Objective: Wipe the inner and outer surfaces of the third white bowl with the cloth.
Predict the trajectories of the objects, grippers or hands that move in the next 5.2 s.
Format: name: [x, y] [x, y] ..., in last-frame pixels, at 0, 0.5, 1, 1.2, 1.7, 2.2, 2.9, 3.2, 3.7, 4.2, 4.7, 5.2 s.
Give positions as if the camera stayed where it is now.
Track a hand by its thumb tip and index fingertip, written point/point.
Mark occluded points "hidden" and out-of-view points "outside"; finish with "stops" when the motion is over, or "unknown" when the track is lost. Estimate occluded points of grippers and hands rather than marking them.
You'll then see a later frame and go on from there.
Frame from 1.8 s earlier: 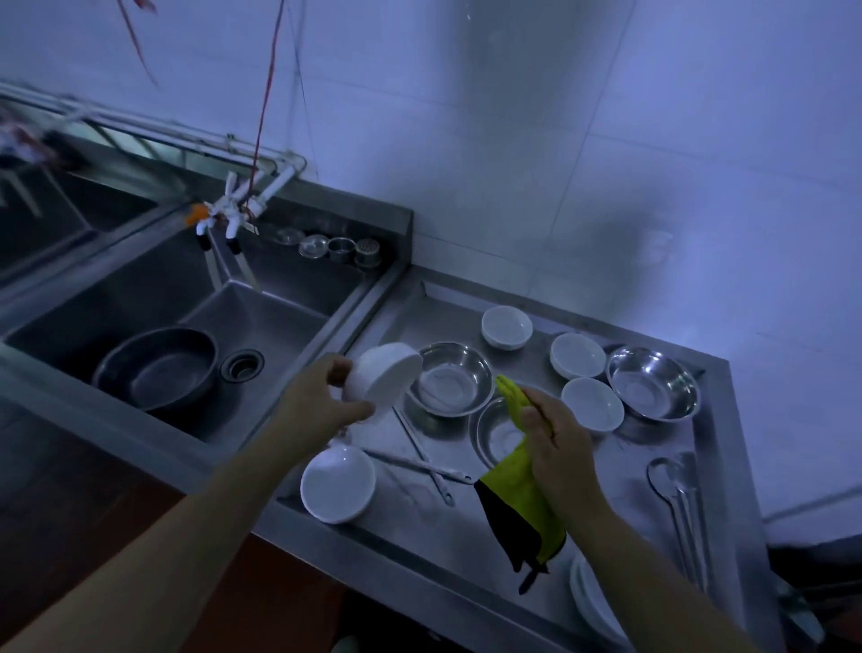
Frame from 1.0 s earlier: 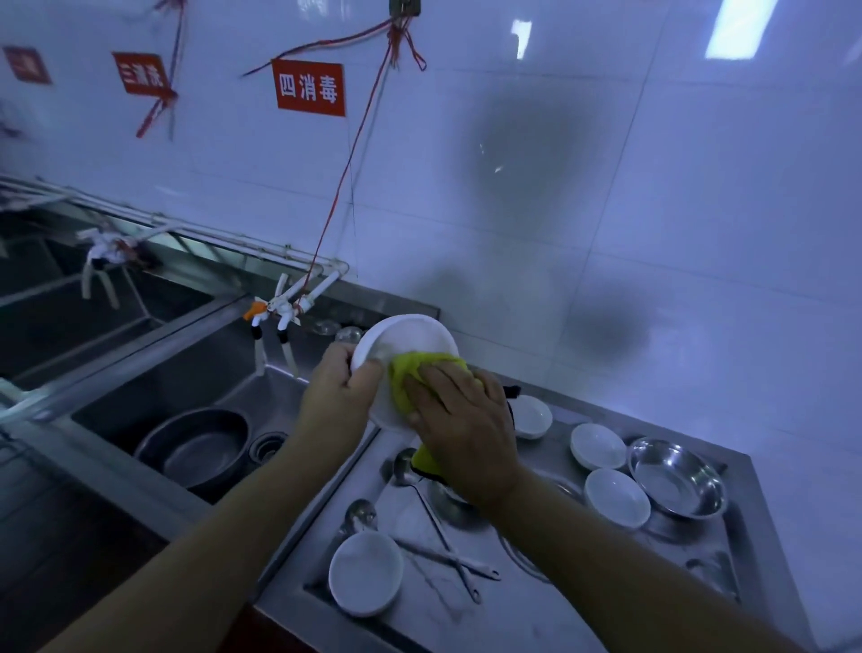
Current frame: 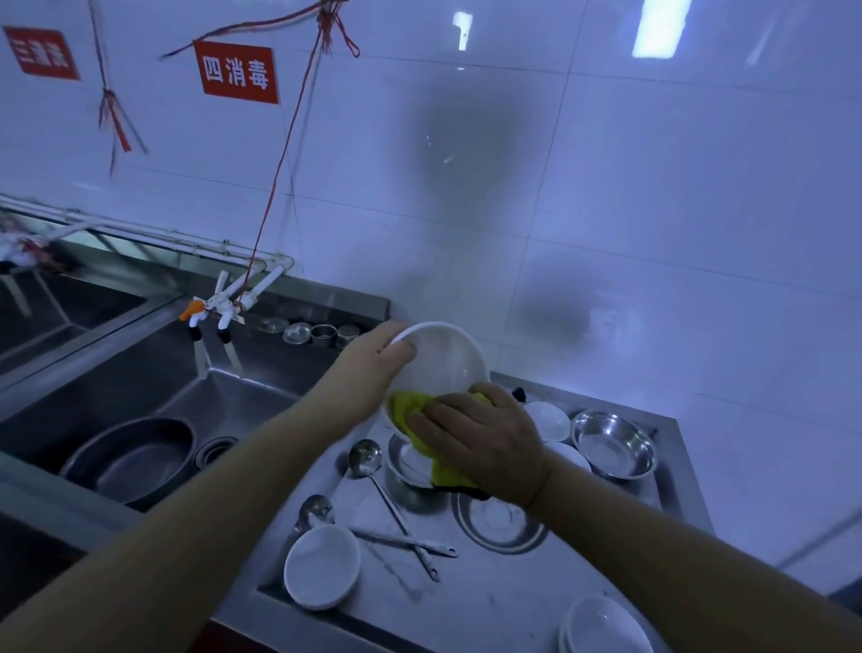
white ceramic bowl: [435, 374] [455, 352] [464, 348] [470, 364] [467, 356] [473, 336] [452, 371] [450, 377] [459, 366] [486, 382] [482, 393] [478, 372]
yellow and black cloth: [434, 440] [453, 445] [455, 442] [468, 447] [465, 445] [476, 431] [474, 479] [491, 445] [471, 461] [515, 470] [516, 417] [495, 413]
left hand: [412, 345]/[431, 340] [424, 336]/[439, 325] [443, 360]/[442, 330] [439, 351]/[456, 328] [432, 357]/[439, 326] [445, 347]/[448, 305] [422, 344]/[433, 328] [429, 345]/[444, 329] [431, 336]/[454, 323] [455, 410]/[472, 360] [456, 407]/[465, 412] [473, 370]/[490, 359]
right hand: [421, 415]/[418, 407] [433, 395]/[428, 377] [447, 391]/[443, 370] [448, 415]/[448, 393] [448, 401]/[444, 389] [460, 378]/[453, 363] [439, 446]/[431, 406] [469, 412]/[454, 395] [444, 425]/[430, 408] [488, 440]/[477, 418] [508, 384]/[516, 334] [492, 349]/[470, 324]

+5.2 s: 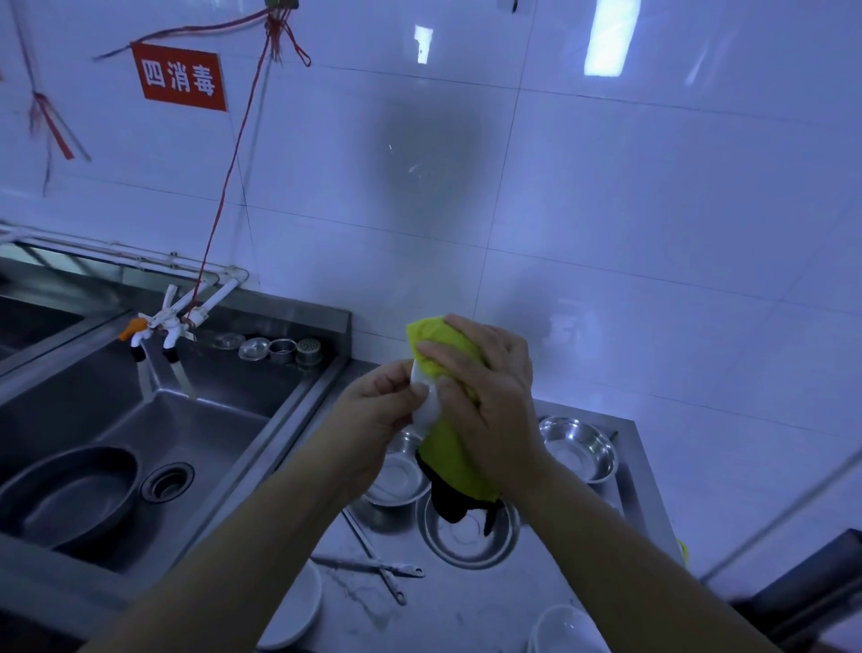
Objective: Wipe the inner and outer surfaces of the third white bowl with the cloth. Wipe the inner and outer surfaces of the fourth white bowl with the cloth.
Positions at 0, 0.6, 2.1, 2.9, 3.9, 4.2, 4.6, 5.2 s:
white ceramic bowl: [431, 390] [419, 354] [435, 357] [457, 384] [513, 424] [559, 534] [600, 616] [598, 643]
yellow and black cloth: [448, 434] [456, 420] [454, 400] [491, 427] [563, 473] [668, 554] [708, 603] [668, 594]
left hand: [425, 389]/[444, 376] [391, 366]/[411, 346] [416, 357]/[433, 354] [420, 373]/[438, 380] [474, 407]/[485, 417] [545, 532]/[541, 549] outside outside
right hand: [443, 366]/[422, 341] [462, 355]/[464, 316] [457, 365]/[440, 334] [504, 335]/[478, 311] [574, 388]/[555, 388] [699, 478]/[680, 483] [736, 526]/[717, 526] [683, 517]/[667, 524]

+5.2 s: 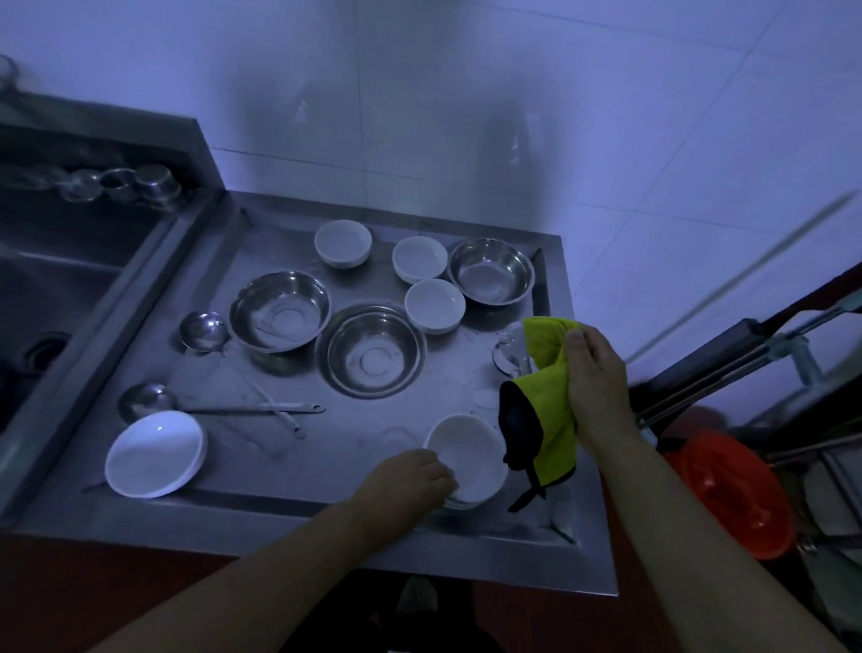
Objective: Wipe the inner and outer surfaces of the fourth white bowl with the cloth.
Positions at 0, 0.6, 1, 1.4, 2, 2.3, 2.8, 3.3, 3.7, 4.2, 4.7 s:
white ceramic bowl: [465, 458] [436, 453] stops
white ceramic bowl: [156, 454] [127, 452] [130, 448] [105, 398] outside outside outside outside outside outside outside
yellow and black cloth: [540, 408] [313, 382] [259, 385] [260, 374] [265, 342] [54, 275] outside [68, 241] [82, 233] [58, 224] [90, 270]
left hand: [428, 528]/[443, 509] [99, 469]/[83, 444] [97, 471]/[92, 471] [89, 428]/[94, 417] [22, 313]/outside outside outside outside outside outside outside
right hand: [570, 331]/[551, 340] [325, 294]/[306, 310] [272, 300]/[247, 306] [272, 288]/[251, 289] [257, 243]/[246, 230] outside/[41, 122] outside [18, 209]/[1, 181] [63, 223]/[65, 211] [12, 183]/[6, 160] [21, 183]/outside

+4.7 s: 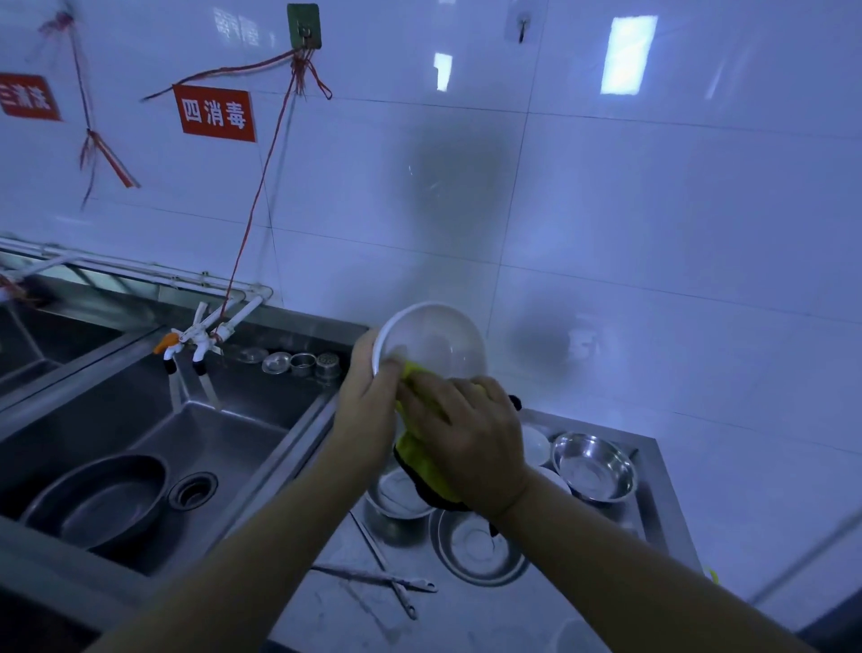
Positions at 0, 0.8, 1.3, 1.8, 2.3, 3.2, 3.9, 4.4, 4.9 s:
white ceramic bowl: [430, 359] [418, 391] [417, 407] [422, 423] [421, 387] [408, 492] [418, 430] [404, 401] [409, 400]
yellow and black cloth: [423, 451] [438, 504] [449, 490] [446, 387] [417, 476] [445, 502] [454, 474] [440, 491] [438, 454]
left hand: [400, 352]/[406, 325] [396, 369]/[408, 345] [398, 377]/[418, 365] [405, 379]/[430, 371] [397, 357]/[409, 343] [383, 504]/[383, 513] [386, 425]/[408, 415] [364, 392]/[383, 383] [379, 401]/[392, 392]
right hand: [404, 404]/[396, 379] [419, 461]/[404, 428] [407, 445]/[385, 414] [437, 411]/[415, 396] [404, 436]/[390, 416] [434, 464]/[436, 426] [458, 388]/[437, 370] [435, 427]/[425, 405] [444, 378]/[436, 350]

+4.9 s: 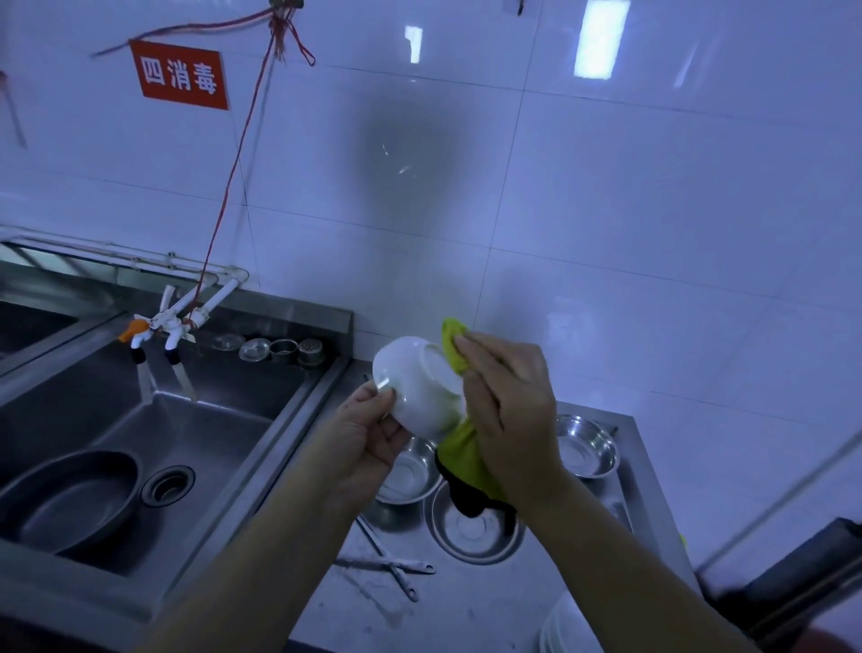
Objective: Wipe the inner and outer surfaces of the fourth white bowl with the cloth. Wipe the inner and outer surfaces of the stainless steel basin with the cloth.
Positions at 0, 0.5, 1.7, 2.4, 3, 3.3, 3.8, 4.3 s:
white ceramic bowl: [419, 386] [405, 392] [445, 583] [451, 626] stops
yellow and black cloth: [466, 442] [424, 444] [570, 594] [540, 520] [514, 503] [484, 500] [381, 508] [261, 424]
stainless steel basin: [404, 471] [404, 471] [404, 471] [404, 471] [402, 455] [371, 449] [313, 427] [277, 373]
left hand: [395, 389]/[409, 379] [376, 392]/[397, 385] [434, 604]/[443, 604] [438, 604]/[446, 581] [388, 493]/[385, 490] [333, 475]/[331, 473] [265, 444]/[279, 416] [249, 398]/[247, 379]
right hand: [470, 364]/[459, 335] [442, 396]/[426, 363] [601, 517]/[578, 498] [551, 457]/[536, 442] [519, 446]/[506, 436] [489, 445]/[476, 433] [401, 444]/[401, 443] [251, 429]/[260, 409]

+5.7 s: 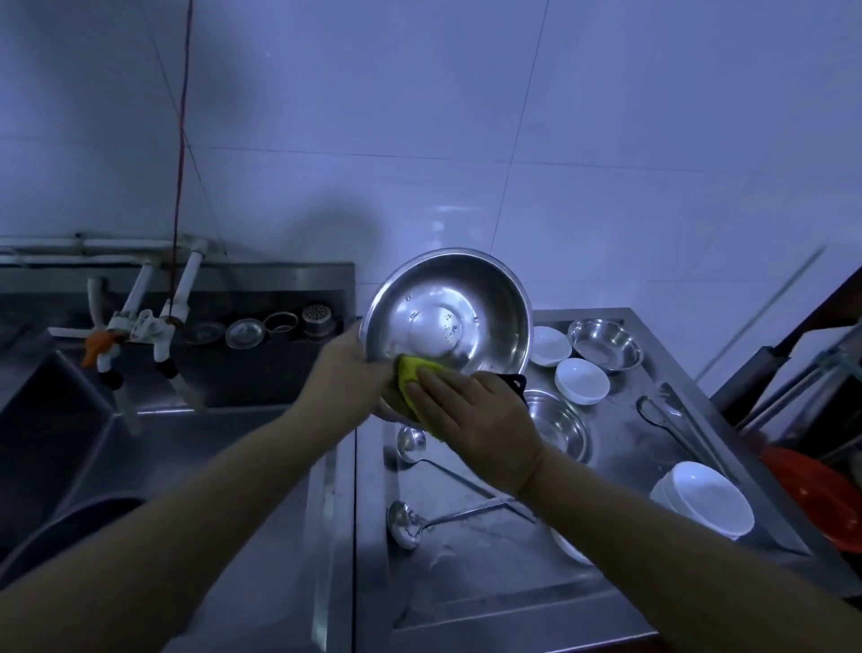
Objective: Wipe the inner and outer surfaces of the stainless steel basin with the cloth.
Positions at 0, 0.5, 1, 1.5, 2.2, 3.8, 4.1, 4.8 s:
yellow and black cloth: [424, 382] [408, 353] [421, 339] [438, 336] [490, 302] hidden [436, 237] [459, 231]
stainless steel basin: [446, 334] [425, 303] [434, 292] [428, 296] [470, 298] [459, 326] [464, 313] [451, 289]
left hand: [387, 368]/[399, 352] [383, 348]/[382, 315] [391, 343]/[395, 304] [368, 310]/[379, 301] [434, 286]/[439, 267] [414, 295]/[424, 282] [411, 277]/[432, 263] [420, 223]/[412, 241]
right hand: [432, 397]/[416, 381] [411, 367]/[402, 351] [429, 359]/[413, 340] [445, 342]/[431, 332] [484, 282]/[488, 279] unknown

